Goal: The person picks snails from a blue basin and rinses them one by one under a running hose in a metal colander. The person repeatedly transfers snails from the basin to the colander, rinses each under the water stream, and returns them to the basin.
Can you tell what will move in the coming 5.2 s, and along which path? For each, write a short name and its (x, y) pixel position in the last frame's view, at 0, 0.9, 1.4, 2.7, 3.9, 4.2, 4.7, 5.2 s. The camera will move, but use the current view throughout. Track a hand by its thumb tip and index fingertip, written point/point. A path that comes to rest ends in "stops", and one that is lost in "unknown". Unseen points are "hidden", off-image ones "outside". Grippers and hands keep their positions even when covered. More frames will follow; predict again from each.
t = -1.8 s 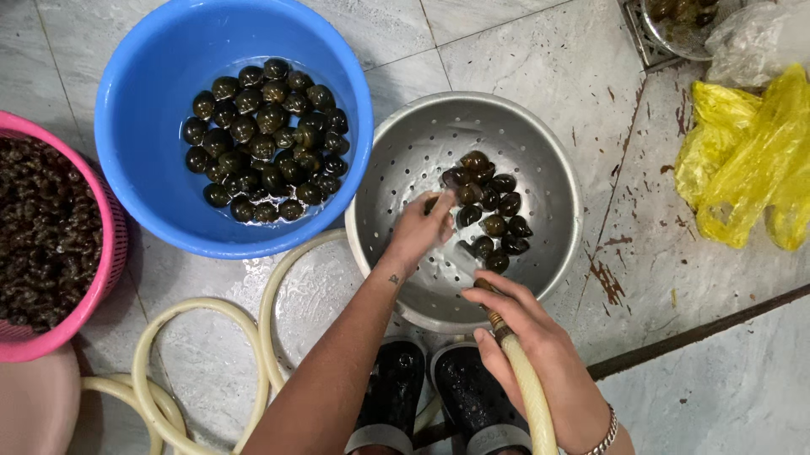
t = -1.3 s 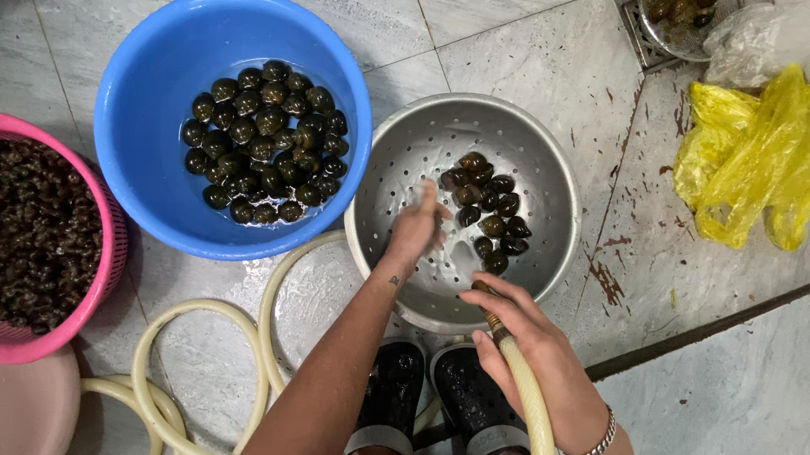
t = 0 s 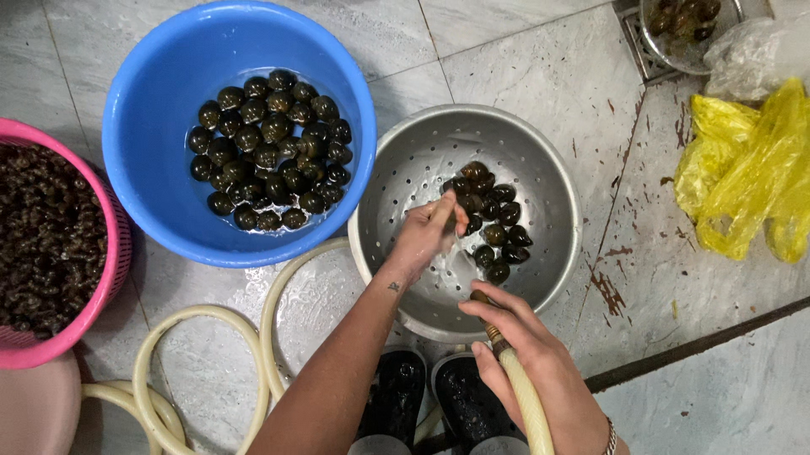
cream hose with brass nozzle: (516, 374) (530, 357) (533, 358) (537, 374) (544, 370) stops
dark round snail: (445, 215) (281, 115) hidden hidden hidden hidden hidden hidden
dark round snail: hidden hidden hidden (431, 205) (438, 201) (446, 198) (439, 196) (441, 202)
left hand: (454, 193)/(465, 221) (305, 116)/(298, 102) (287, 123)/(281, 117) (451, 191)/(449, 211) (462, 196)/(474, 189) (457, 197)/(458, 190) (443, 193)/(449, 190) (447, 203)/(455, 200)
right hand: (474, 347)/(458, 307) (492, 337)/(476, 293) (494, 336)/(479, 294) (494, 342)/(482, 299) (501, 337)/(491, 294) stops

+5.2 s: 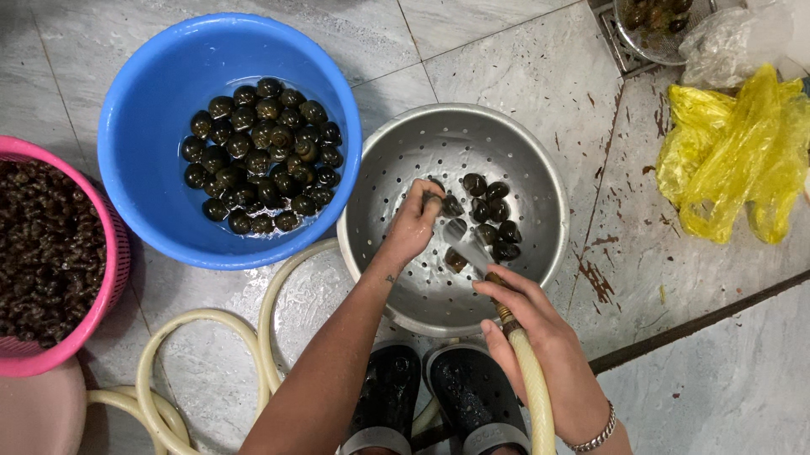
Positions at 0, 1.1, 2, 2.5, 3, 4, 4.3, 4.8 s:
left hand: (434, 200)/(442, 197) (437, 196)/(442, 196) (438, 196)/(444, 197) (434, 196)/(440, 195) (451, 210)/(447, 198) (445, 210)/(446, 195) (443, 203)/(446, 197) (448, 210)/(455, 204)

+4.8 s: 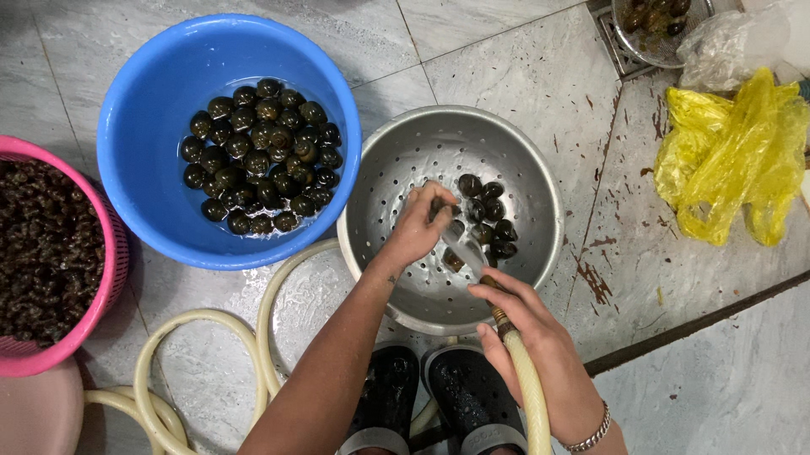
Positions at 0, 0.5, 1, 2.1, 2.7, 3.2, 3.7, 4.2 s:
cream hose with brass nozzle: (520, 356) (515, 360) (512, 360) (508, 352) (505, 345) (510, 346) (540, 343) (516, 355)
dark round snail: (438, 206) (429, 203) (423, 204) (421, 185) (247, 115) hidden hidden hidden
dark round snail: hidden hidden hidden hidden hidden hidden (426, 190) (444, 192)
left hand: (446, 211)/(453, 206) (443, 196)/(432, 196) (447, 200)/(449, 201) (420, 157)/(432, 186) (257, 123)/(258, 97) (241, 135)/(265, 117) (424, 164)/(435, 160) (441, 196)/(451, 177)
right hand: (478, 328)/(469, 291) (473, 329)/(461, 290) (470, 331)/(457, 291) (464, 326)/(451, 288) (469, 329)/(451, 289) (473, 327)/(457, 288) (502, 312)/(500, 280) (470, 328)/(456, 290)

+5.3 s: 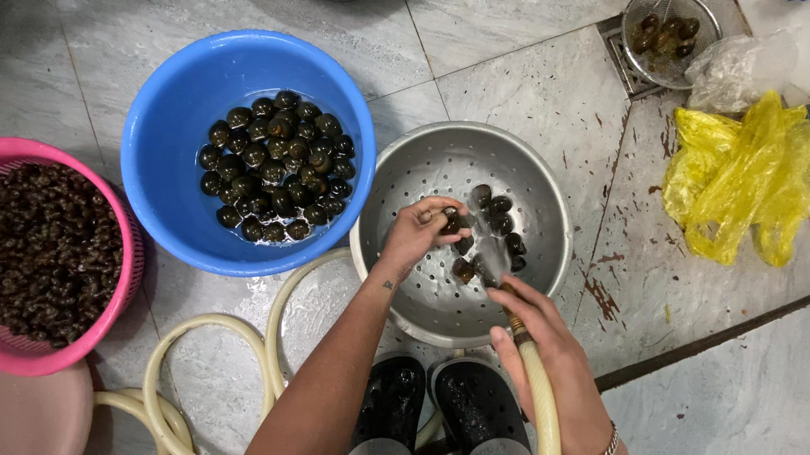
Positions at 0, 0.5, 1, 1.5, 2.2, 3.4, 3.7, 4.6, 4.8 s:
left hand: (447, 217)/(461, 208) (455, 217)/(463, 211) (446, 218)/(462, 203) (448, 211)/(448, 201) (442, 191)/(455, 211) (430, 181)/(452, 210) (446, 191)/(455, 213) (454, 203)/(473, 214) (453, 200)/(474, 212)

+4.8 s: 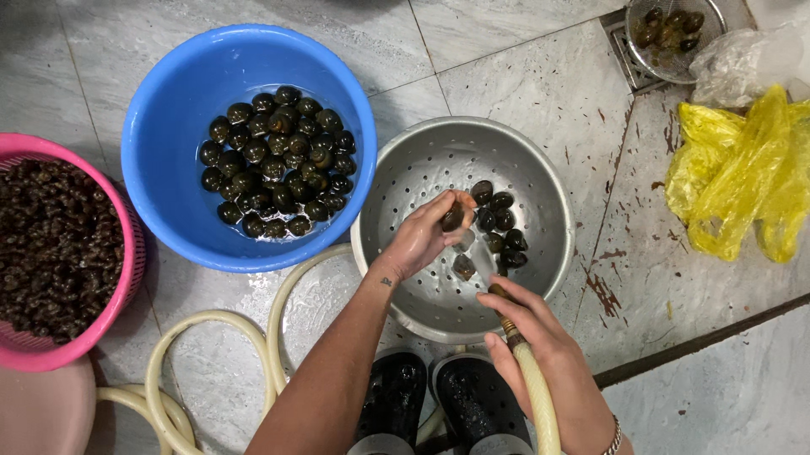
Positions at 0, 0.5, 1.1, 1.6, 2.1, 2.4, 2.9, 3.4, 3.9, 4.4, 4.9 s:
left hand: (454, 196)/(475, 208) (455, 200)/(472, 208) (459, 209)/(475, 199) (469, 214)/(473, 198) (458, 205)/(467, 195) (458, 207)/(465, 195) (465, 210)/(470, 194) (452, 207)/(465, 197) (444, 196)/(452, 226) (451, 199)/(463, 232) (451, 208)/(460, 225)

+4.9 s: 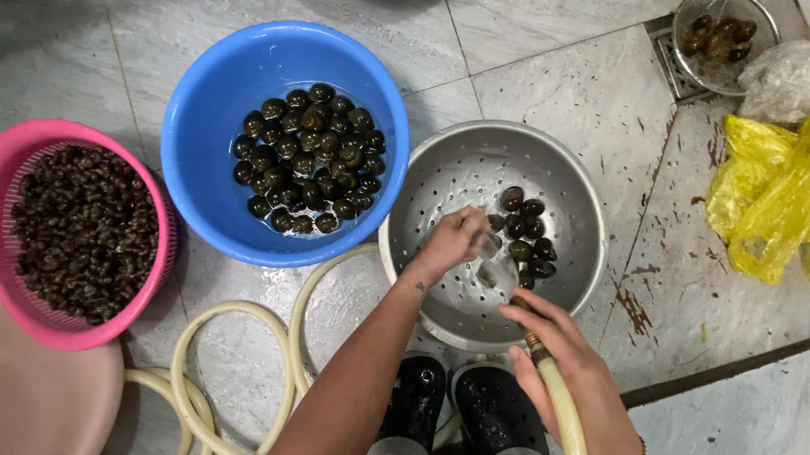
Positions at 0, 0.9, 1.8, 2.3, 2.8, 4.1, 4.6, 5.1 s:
cream hose with brass nozzle: (553, 377) (550, 366) (587, 379) (577, 380) (570, 380) (565, 379) stops
dark round snail: (481, 235) (256, 121) hidden hidden hidden hidden hidden hidden
dark round snail: hidden hidden hidden (498, 223) (487, 217) (484, 238) stops
left hand: (481, 213)/(489, 231) (280, 110)/(263, 124) (527, 315)/(565, 261) (493, 237)/(508, 212) (495, 214)/(503, 199) (499, 217)/(505, 225) (492, 211)/(501, 215) (487, 218)/(501, 208)
right hand: (510, 348)/(496, 309) (511, 343)/(497, 308) (551, 349)/(544, 309) (541, 351)/(530, 309) (529, 348)/(518, 307) (522, 350)/(512, 309) (524, 347)/(515, 308) (520, 349)/(509, 307)

